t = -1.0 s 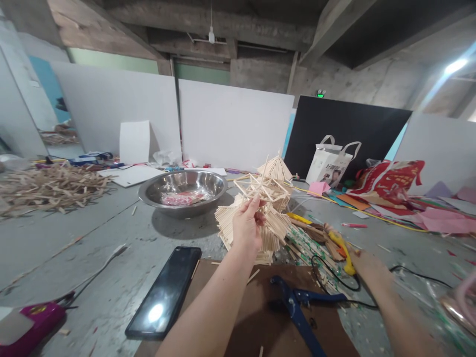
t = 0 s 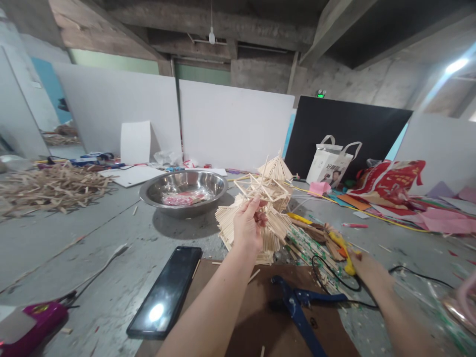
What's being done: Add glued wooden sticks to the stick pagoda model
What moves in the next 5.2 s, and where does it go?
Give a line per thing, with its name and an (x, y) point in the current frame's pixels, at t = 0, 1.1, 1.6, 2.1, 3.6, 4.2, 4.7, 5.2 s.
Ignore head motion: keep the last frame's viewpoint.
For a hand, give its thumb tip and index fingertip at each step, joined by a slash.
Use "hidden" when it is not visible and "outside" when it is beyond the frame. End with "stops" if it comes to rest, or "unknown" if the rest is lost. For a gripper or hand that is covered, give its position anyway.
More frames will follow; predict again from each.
yellow hot glue gun: (342, 247) (343, 246) (343, 246) (342, 245) (342, 246) (342, 246) (341, 246) (359, 261)
left hand: (260, 198)/(261, 199) (244, 197)/(257, 202) (261, 196)/(258, 207) (262, 200)/(258, 206) (283, 216)/(279, 223) (334, 318)/(329, 324) (324, 296)/(346, 286) (267, 285)/(269, 287)
right hand: (348, 249)/(354, 262) (347, 251)/(354, 264) (348, 252)/(354, 265) (348, 252)/(353, 265) (348, 252)/(353, 264) (349, 250)/(356, 259) (339, 235)/(339, 239) (308, 235)/(305, 238)

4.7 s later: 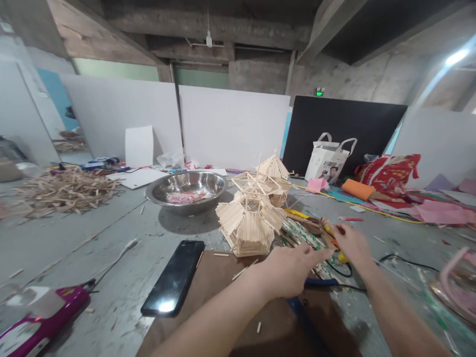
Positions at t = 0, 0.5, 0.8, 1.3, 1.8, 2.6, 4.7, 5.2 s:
yellow hot glue gun: (332, 236) (346, 250) stops
left hand: (310, 276)/(329, 267) (262, 269)/(263, 271) (262, 271)/(264, 276) (261, 280)/(260, 286) (257, 273)/(255, 279) (255, 269)/(253, 276) (260, 277)/(258, 284) (272, 244)/(274, 244)
right hand: (331, 226)/(332, 230) (299, 225)/(297, 228) (268, 268)/(266, 270) (293, 260)/(291, 263) (288, 265)/(285, 268) (289, 264)/(287, 267) (294, 241)/(293, 241) (299, 190)/(300, 193)

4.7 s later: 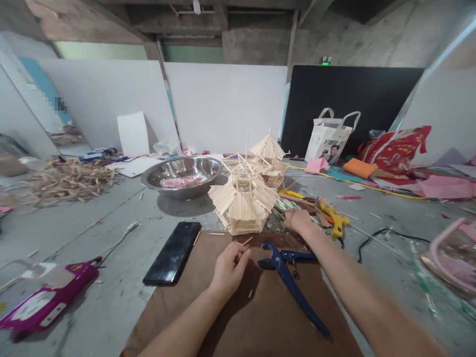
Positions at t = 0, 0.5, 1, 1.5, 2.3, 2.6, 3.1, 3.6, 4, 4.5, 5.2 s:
long wooden stick: hidden (289, 160) (250, 152) (236, 162) stops
left hand: (248, 252)/(247, 259) (256, 222)/(259, 223) (246, 179)/(245, 177) (225, 185)/(228, 186) (227, 182)/(231, 184) (226, 182)/(232, 182) stops
right hand: (286, 220)/(285, 220) (286, 169)/(287, 172) (243, 169)/(247, 169) (251, 143)/(248, 146) (247, 154)/(242, 154) (246, 152)/(243, 154) (247, 148)/(243, 151) (246, 147)/(243, 149) (246, 144)/(242, 145) stops

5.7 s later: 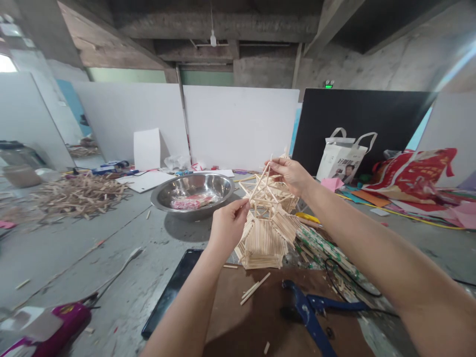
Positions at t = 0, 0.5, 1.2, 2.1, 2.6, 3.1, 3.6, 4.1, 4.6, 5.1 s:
right hand: (268, 164)/(266, 166) (268, 164)/(267, 165) (268, 164)/(266, 166) (300, 151)/(297, 151) (292, 161)/(289, 162) (275, 167)/(269, 166) (271, 165)/(267, 164) (269, 166)/(266, 164) (268, 165)/(267, 168) (268, 165)/(266, 169)

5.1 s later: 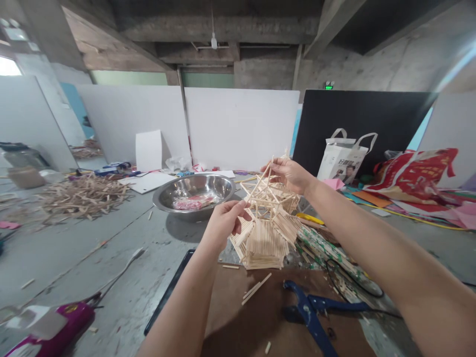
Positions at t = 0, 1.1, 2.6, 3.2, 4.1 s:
blue cutting pliers: (308, 306) (308, 306) (337, 259) (321, 256) (331, 304)
long wooden stick: (259, 182) (323, 275) (323, 282) (317, 282) (322, 290)
left hand: (246, 202)/(251, 208) (331, 287)/(321, 304) (317, 305)/(309, 297) (319, 304)/(303, 316) (318, 307)/(312, 327)
right hand: (269, 166)/(266, 170) (320, 266)/(319, 272) (358, 281)/(343, 268) (343, 276)/(332, 275) (326, 213)/(325, 215)

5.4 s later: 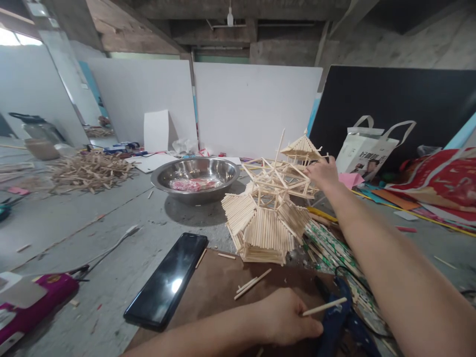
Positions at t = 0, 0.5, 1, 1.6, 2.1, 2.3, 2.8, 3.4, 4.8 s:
left hand: (319, 332)/(307, 344) (321, 324)/(312, 342) (316, 341)/(310, 342) (315, 346)/(312, 346) (314, 345)/(313, 346) (311, 342)/(311, 348) (310, 341)/(309, 347) (307, 340)/(307, 348) (320, 347)/(312, 346)
right hand: (305, 169)/(308, 173) (304, 166)/(307, 169) (304, 164)/(306, 168) stops

